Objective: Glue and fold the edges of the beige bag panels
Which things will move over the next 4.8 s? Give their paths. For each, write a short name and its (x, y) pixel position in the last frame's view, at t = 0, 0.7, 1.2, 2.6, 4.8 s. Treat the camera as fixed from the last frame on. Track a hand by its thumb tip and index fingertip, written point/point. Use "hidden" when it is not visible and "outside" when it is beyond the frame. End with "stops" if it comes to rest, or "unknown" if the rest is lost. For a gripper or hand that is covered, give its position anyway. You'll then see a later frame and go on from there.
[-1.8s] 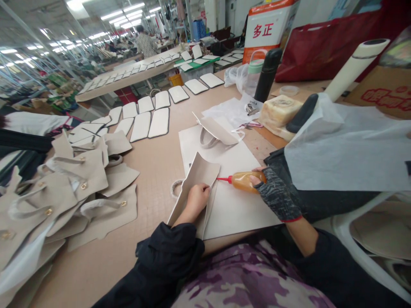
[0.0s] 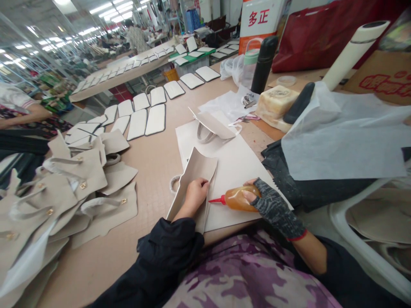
amber glue bottle with red nozzle: (240, 198) (240, 216) (264, 187) (259, 180) (260, 185)
beige bag panel with handle: (193, 187) (194, 186) (197, 185) (198, 179) (173, 123)
beige bag panel with handle: (82, 173) (82, 173) (82, 173) (82, 173) (163, 199)
left hand: (207, 184)/(210, 184) (208, 184)/(210, 184) (209, 193)/(214, 193) (198, 214)/(214, 191) (112, 176)/(120, 174)
right hand: (245, 190)/(246, 186) (246, 205)/(245, 200) (268, 179)/(259, 182) (265, 177)/(253, 177) (267, 178)/(253, 173)

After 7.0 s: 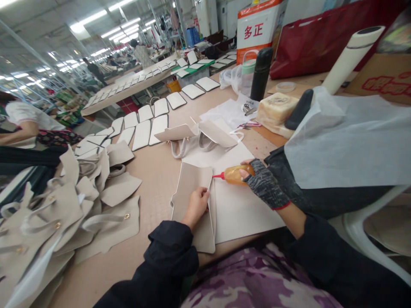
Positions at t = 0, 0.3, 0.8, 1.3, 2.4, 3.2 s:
amber glue bottle with red nozzle: (237, 175) (238, 172) (238, 176) (241, 185) (251, 226) (261, 181)
left hand: (208, 193)/(209, 192) (209, 193)/(210, 192) (210, 193)/(211, 193) (210, 193)/(210, 193) (210, 193)/(210, 192) (213, 212)/(218, 199)
right hand: (243, 171)/(243, 165) (243, 168)/(244, 163) (243, 169)/(243, 165) (246, 176)/(245, 173) (256, 214)/(252, 207) (269, 180)/(257, 182)

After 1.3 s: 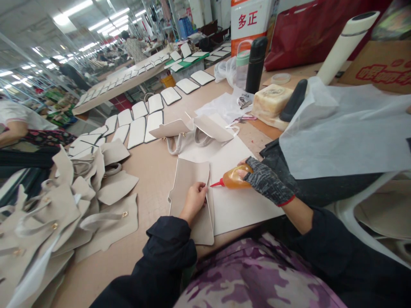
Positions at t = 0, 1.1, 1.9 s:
amber glue bottle with red nozzle: (236, 178) (246, 217) (256, 174)
left hand: (206, 188)/(207, 187) (206, 188)/(207, 187) (209, 206)/(215, 194)
right hand: (241, 170)/(240, 166) (250, 206)/(247, 199) (263, 172)/(252, 175)

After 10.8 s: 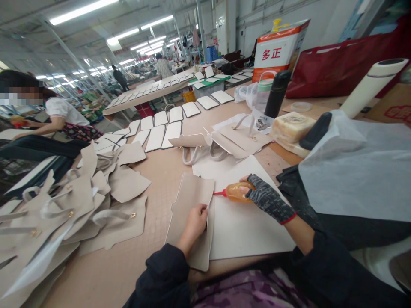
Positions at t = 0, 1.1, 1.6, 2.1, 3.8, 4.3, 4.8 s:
amber glue bottle with red nozzle: (239, 192) (246, 227) (249, 245) (272, 205) hidden (271, 207) (271, 205)
beige bag panel with handle: (192, 218) (192, 217) (193, 217) (193, 216) (246, 149) stops
beige bag panel with handle: (129, 184) (129, 184) (129, 184) (129, 184) (137, 189) (206, 193) (193, 189)
left hand: (206, 211)/(210, 208) (207, 211)/(210, 209) (208, 211)/(210, 209) (211, 221)/(215, 218) (132, 193)/(137, 192) (205, 221)/(203, 205) (186, 207)/(190, 202)
right hand: (244, 186)/(242, 181) (250, 218)/(246, 211) (252, 233)/(248, 227) (278, 203)/(265, 200) unknown

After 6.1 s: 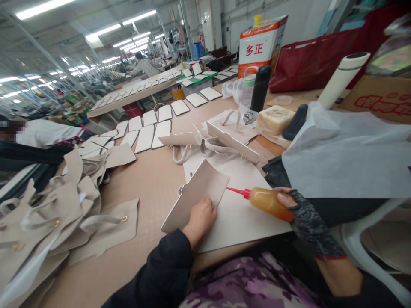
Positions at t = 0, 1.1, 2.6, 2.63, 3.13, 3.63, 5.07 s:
amber glue bottle with red nozzle: (270, 203) (251, 190) (244, 232) (244, 233) (257, 228) (261, 194) hidden
beige bag panel with handle: (198, 199) (197, 200) (197, 199) (197, 199) (197, 199) (199, 197) (159, 161)
left hand: (213, 208)/(211, 208) (209, 203)/(213, 206) (211, 203)/(213, 206) (210, 203)/(213, 206) (213, 205)/(215, 207) (211, 214)/(219, 203) (146, 195)/(140, 188)
right hand: (280, 195)/(276, 191) (257, 184)/(258, 181) (249, 220)/(248, 216) (248, 221)/(248, 217) (260, 211)/(255, 211) (269, 197)/(258, 189) unknown

